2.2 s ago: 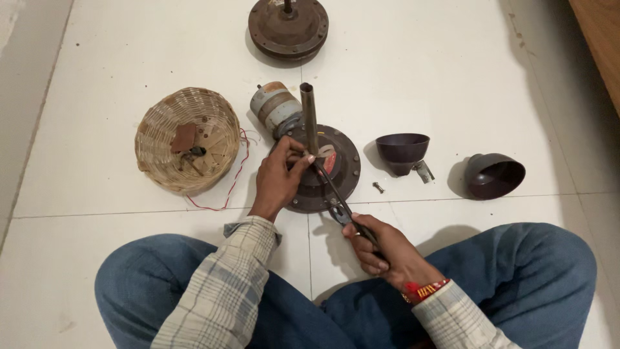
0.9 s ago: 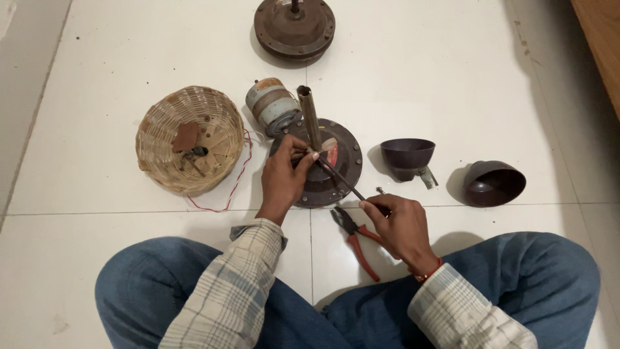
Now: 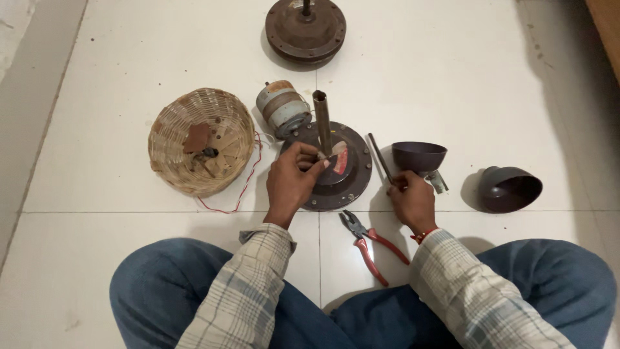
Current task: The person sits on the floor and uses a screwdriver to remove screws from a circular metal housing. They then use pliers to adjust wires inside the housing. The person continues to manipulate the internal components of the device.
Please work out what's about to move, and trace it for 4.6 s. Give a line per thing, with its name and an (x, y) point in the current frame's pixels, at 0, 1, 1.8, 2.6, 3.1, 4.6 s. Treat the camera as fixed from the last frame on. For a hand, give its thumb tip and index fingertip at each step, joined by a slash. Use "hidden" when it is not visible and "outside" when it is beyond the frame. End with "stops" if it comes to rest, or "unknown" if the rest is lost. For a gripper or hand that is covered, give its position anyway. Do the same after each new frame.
black-handled screwdriver: (386, 171) (372, 151) stops
metal pipe (fan downrod): (323, 124) (344, 135) (338, 138) (337, 135) (345, 129) (274, 158)
left hand: (326, 163)/(316, 155) (327, 163)/(311, 144) (329, 164)/(322, 143) (334, 158)/(330, 151) (333, 157)/(327, 147) (278, 183)/(269, 181)
right hand: (391, 187)/(396, 178) (345, 153)/(343, 168) (344, 158)/(342, 166) (344, 159)/(341, 167) (344, 153)/(340, 167) (346, 160)/(342, 167)

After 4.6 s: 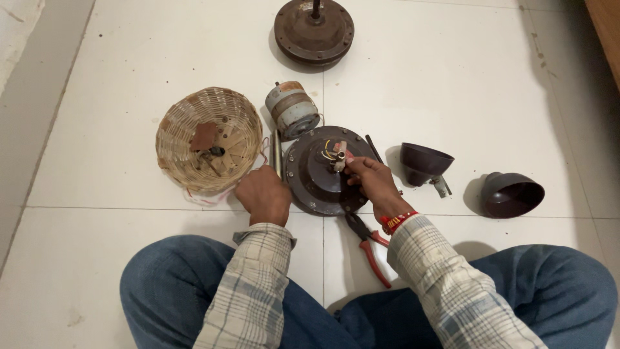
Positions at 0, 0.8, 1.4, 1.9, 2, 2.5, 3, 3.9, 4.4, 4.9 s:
red and white twisted wire: (242, 179) (267, 169) stops
left hand: (281, 184)/(271, 181) (334, 165)/(333, 142) (341, 177)/(336, 147) (338, 173)/(337, 150) stops

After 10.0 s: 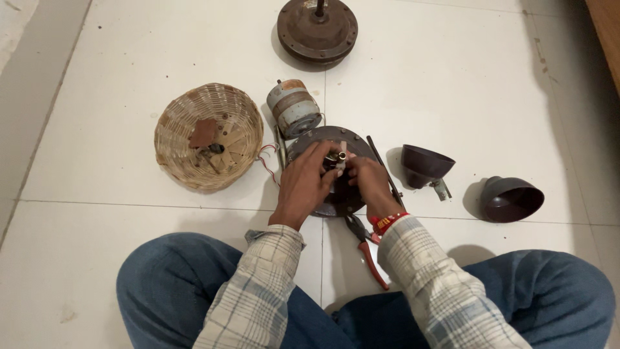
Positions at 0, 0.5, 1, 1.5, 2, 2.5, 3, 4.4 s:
right hand: (352, 158)/(346, 167) (351, 161)/(347, 170) (348, 157)/(345, 170) (347, 161)/(342, 166) (350, 161)/(347, 170) (348, 161)/(343, 167) (346, 161)/(345, 170) (352, 171)/(347, 167)

